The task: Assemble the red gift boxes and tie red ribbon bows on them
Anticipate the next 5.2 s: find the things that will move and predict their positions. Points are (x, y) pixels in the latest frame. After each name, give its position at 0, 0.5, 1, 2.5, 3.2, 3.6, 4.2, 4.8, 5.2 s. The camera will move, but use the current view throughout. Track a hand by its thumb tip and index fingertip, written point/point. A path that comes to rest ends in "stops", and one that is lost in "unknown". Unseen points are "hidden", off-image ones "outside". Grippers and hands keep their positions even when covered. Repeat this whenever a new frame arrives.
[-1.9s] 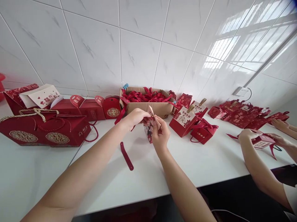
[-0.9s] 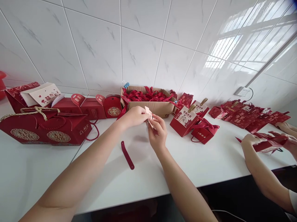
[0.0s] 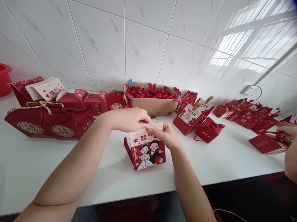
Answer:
red and white gift box with cartoon couple: (147, 147) (148, 136) (148, 134) (144, 141) stops
short red ribbon handle: (144, 121) (147, 112) (153, 112) (143, 117) (142, 117) (142, 117) (142, 119) stops
left hand: (147, 128)/(142, 132) (145, 108)/(136, 111) (149, 109)/(150, 110) (143, 126)/(142, 124) (143, 124)/(135, 119) (142, 125)/(135, 119) (140, 124)/(139, 118) (141, 125)/(139, 122) (144, 129)/(139, 122)
right hand: (149, 130)/(147, 132) (152, 121)/(151, 124) (154, 119)/(152, 120) (150, 126)/(144, 127) (149, 127)/(142, 128) (149, 127)/(142, 127) (142, 129)/(142, 128) (144, 129)/(144, 132) (144, 130)/(143, 133)

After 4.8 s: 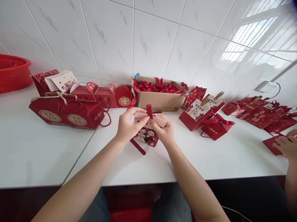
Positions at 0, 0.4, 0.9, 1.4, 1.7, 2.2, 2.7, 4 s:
red and white gift box with cartoon couple: (148, 131) (149, 131) (149, 132) (149, 132) (152, 131) (174, 115) (181, 112) (195, 107)
left hand: (148, 117)/(146, 113) (151, 120)/(146, 114) (149, 116)/(142, 105) (146, 117)/(146, 112) (148, 122)/(145, 113) (146, 119)/(139, 111) (149, 125)/(143, 116) (150, 131)/(150, 125)
right hand: (150, 120)/(150, 124) (151, 121)/(150, 124) (150, 122)/(148, 125) (150, 119)/(151, 123) (152, 118)/(155, 125) (180, 108)/(188, 106) (170, 115)/(180, 106) (159, 92)/(159, 81)

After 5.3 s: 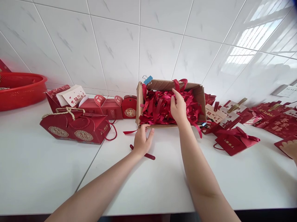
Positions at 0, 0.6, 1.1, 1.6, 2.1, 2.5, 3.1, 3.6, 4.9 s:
short red ribbon handle: hidden hidden (164, 102) (171, 100) (228, 157) (169, 153) (165, 152) (164, 151) (163, 149)
left hand: (152, 129)/(150, 126) (152, 130)/(150, 127) (152, 129)/(150, 126) (154, 131)/(150, 122) (156, 127)/(153, 112) (159, 139)/(162, 137) (160, 140)/(159, 142) (157, 139)/(157, 141) (134, 96)/(137, 87)
right hand: (173, 97)/(171, 89) (165, 100)/(166, 101) (162, 105)/(163, 103) (172, 95)/(173, 95) (217, 131)/(212, 125) (169, 143)/(169, 139) (161, 144)/(162, 141) (160, 142)/(161, 140) (159, 138)/(159, 136)

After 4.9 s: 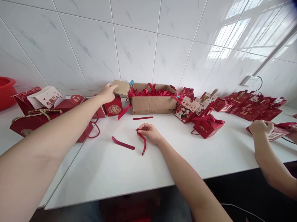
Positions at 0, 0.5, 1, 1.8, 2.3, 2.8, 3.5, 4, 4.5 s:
red and white gift box with cartoon couple: (45, 99) (47, 99) (74, 110) (131, 134) (133, 138) (132, 139) (134, 145) (131, 147) (129, 141)
short red ribbon handle: (144, 141) (144, 142) (144, 142) (133, 139) (130, 141) (130, 141) (119, 138) (112, 135) (103, 139)
left hand: (114, 95)/(117, 86) (59, 91)/(41, 93) unknown
right hand: (139, 132)/(140, 130) (139, 131)/(140, 130) (139, 132)/(140, 130) (139, 132)/(140, 133) (137, 134)/(135, 137) (137, 135)/(137, 138) (136, 138)/(138, 140) (136, 139)/(138, 141) (131, 145)/(131, 148)

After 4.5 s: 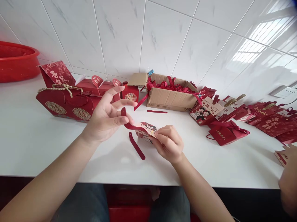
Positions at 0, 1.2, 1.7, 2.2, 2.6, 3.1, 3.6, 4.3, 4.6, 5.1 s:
short red ribbon handle: (129, 124) (138, 138) (135, 130) (139, 126) (134, 129) (133, 132) (134, 134) (135, 134) (135, 134) (140, 132)
left hand: (128, 120)/(124, 91) (143, 125)/(141, 122) (143, 130)/(152, 128) (145, 124)/(150, 118) (145, 128)/(151, 128) (143, 134)/(151, 127) (142, 142)/(151, 128) (142, 142)/(147, 128) (141, 142)/(146, 123) (142, 141)/(147, 123)
right hand: (153, 136)/(154, 140) (154, 133)/(152, 138) (153, 134)/(153, 139) (151, 135)/(151, 142) (150, 135)/(151, 142) (149, 137)/(150, 141) (148, 139)/(148, 133) (149, 137)/(147, 135) (150, 138)/(146, 134) (154, 136)/(148, 134)

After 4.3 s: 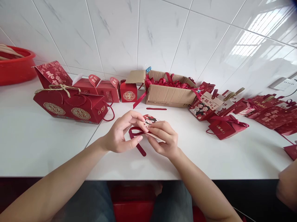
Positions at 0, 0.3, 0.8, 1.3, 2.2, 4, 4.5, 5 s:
red and white gift box with cartoon couple: (150, 125) (150, 125) (150, 125) (150, 137) (151, 135) (191, 105) stops
red floral gift box: (53, 74) (53, 74) (53, 74) (53, 74) (53, 74) (52, 69) (104, 88) (165, 110)
short red ribbon handle: (135, 131) (135, 131) (139, 129) (147, 121) (145, 119) (198, 91) stops
left hand: (141, 139)/(146, 124) (140, 139)/(144, 120) (141, 138)/(145, 119) (144, 126)/(145, 119) (143, 123)/(144, 119) (64, 67)/(36, 62) unknown
right hand: (148, 134)/(146, 132) (149, 135)/(144, 130) (153, 133)/(147, 131) (154, 128)/(156, 125) (154, 126)/(155, 125) (178, 118)/(190, 110) (176, 117)/(189, 110) (159, 119)/(176, 101)

